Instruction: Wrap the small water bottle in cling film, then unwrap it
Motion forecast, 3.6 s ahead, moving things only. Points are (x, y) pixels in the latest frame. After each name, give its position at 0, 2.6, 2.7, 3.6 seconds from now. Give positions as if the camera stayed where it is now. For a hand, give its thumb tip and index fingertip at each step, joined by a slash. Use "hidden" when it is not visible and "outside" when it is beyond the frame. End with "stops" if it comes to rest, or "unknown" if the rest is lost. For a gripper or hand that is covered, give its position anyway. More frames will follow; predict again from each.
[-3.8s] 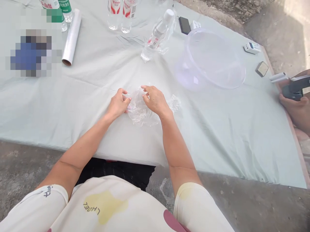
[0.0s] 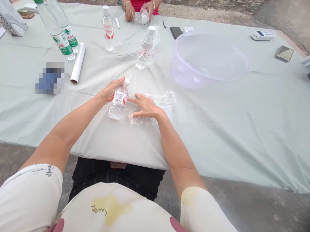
small water bottle with red and white label: (119, 100) (138, 108) (137, 108) hidden
clear cling film sheet: (153, 108) (153, 120) (152, 120) (148, 122)
left hand: (127, 74)/(126, 86) (139, 84)/(137, 89) (140, 85)/(136, 89) unknown
right hand: (129, 115)/(128, 99) (128, 133)/(124, 137) (124, 133)/(119, 137) (145, 102)/(145, 96)

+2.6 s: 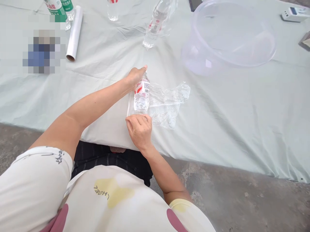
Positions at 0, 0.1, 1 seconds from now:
clear cling film sheet: (159, 106) (157, 106) (151, 108)
right hand: (131, 118)/(126, 123) (127, 118)/(121, 123) (150, 87)/(150, 80)

